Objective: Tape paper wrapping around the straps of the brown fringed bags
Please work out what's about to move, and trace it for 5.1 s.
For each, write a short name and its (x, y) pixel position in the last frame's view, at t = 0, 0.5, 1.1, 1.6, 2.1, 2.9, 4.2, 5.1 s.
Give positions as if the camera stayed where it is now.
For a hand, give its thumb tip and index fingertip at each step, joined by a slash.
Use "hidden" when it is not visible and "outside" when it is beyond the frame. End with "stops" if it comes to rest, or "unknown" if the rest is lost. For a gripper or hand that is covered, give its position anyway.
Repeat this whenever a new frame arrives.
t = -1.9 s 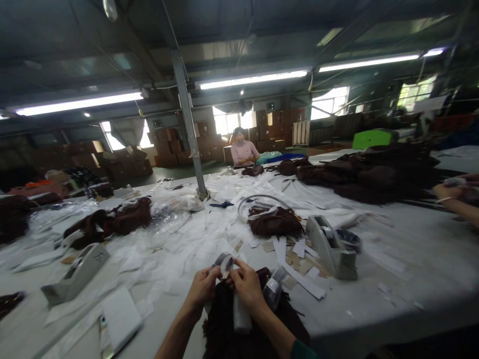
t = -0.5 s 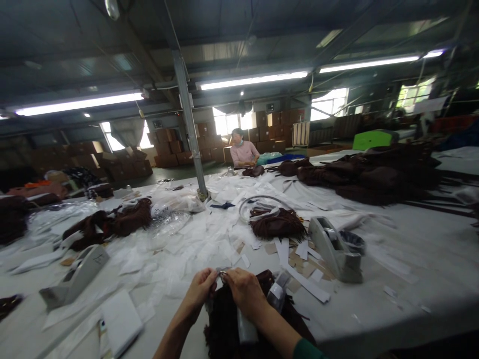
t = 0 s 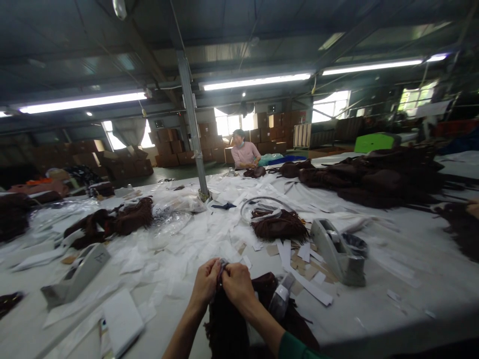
brown fringed bag with wrapped straps: (253, 323) (251, 322) (254, 323) (255, 322) (255, 323) (256, 325) (267, 334) (275, 349)
left hand: (224, 259)/(224, 270) (223, 260)/(225, 272) (221, 269)/(222, 270) (223, 271)/(219, 279) (221, 268)/(219, 273) (226, 284)/(228, 287) (219, 272)/(223, 279) (245, 297)/(246, 302)
right hand: (225, 267)/(221, 279) (225, 262)/(223, 272) (221, 271)/(218, 272) (222, 273)/(221, 284) (223, 275)/(222, 288) (228, 277)/(226, 283) (221, 297)/(219, 302) (247, 280)/(249, 271)

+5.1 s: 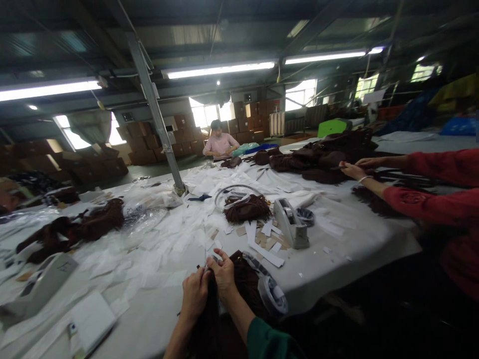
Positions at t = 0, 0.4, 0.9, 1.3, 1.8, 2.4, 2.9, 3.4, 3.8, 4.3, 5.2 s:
brown fringed bag with wrapped straps: (232, 304) (232, 306) (234, 292) (233, 294) (232, 293) (219, 300) (212, 303) stops
small cardboard piece: hidden hidden hidden (268, 237) (265, 228) (206, 260) (195, 266) (189, 267) stops
left hand: (208, 271)/(210, 275) (205, 271)/(207, 276) (204, 274)/(207, 271) (204, 274)/(206, 271) (202, 273)/(207, 272) (186, 266)/(192, 277) (189, 269)/(193, 279) (192, 270)/(196, 280) (192, 271)/(196, 282) (195, 269)/(199, 277) (195, 270)/(202, 265)
right hand: (208, 256)/(214, 249) (225, 246)/(226, 245) unknown

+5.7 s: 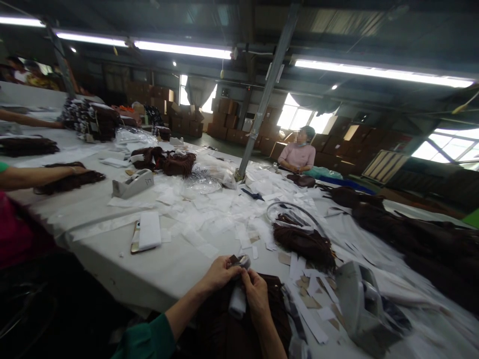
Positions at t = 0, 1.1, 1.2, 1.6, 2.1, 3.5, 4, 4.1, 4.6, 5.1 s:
left hand: (243, 269)/(243, 268) (241, 268)/(234, 277) (241, 270)/(234, 277) (240, 273)/(232, 279) (241, 271)/(235, 275) (241, 275)/(245, 280) (243, 272)/(236, 282) (243, 270)/(235, 280) (236, 264)/(237, 271) (235, 267)/(237, 272)
right hand: (241, 268)/(238, 272) (246, 276)/(243, 272) (246, 271)/(242, 271) (242, 265)/(241, 263) (242, 276)/(239, 267) (247, 278)/(239, 268) (249, 276)/(238, 272) (251, 279)/(237, 269) (251, 283)/(234, 264) (253, 284)/(233, 267)

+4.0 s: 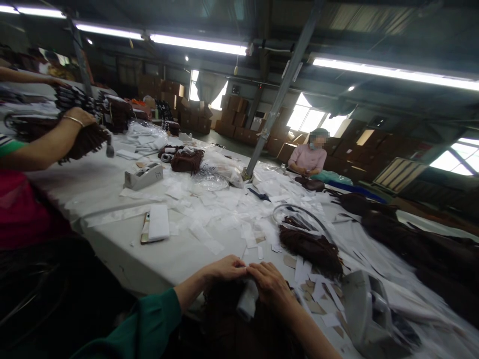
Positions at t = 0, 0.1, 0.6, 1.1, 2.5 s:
brown fringed bag with wrapped straps: (247, 319) (246, 318) (248, 316) (247, 317) (268, 329)
left hand: (250, 272)/(243, 281) (251, 270)/(242, 279) (244, 264)/(244, 271) (242, 266)/(244, 271) (252, 285)/(250, 280)
right hand: (257, 276)/(246, 272) (258, 280)/(244, 268) (258, 284)/(242, 263) (260, 285)/(241, 267) (419, 353)/outside

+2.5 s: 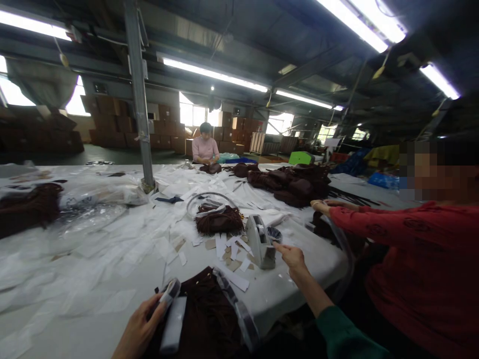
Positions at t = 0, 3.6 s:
brown fringed bag with wrapped straps: (196, 321) (186, 340)
right hand: (272, 242)/(274, 249) (211, 269)/(212, 267)

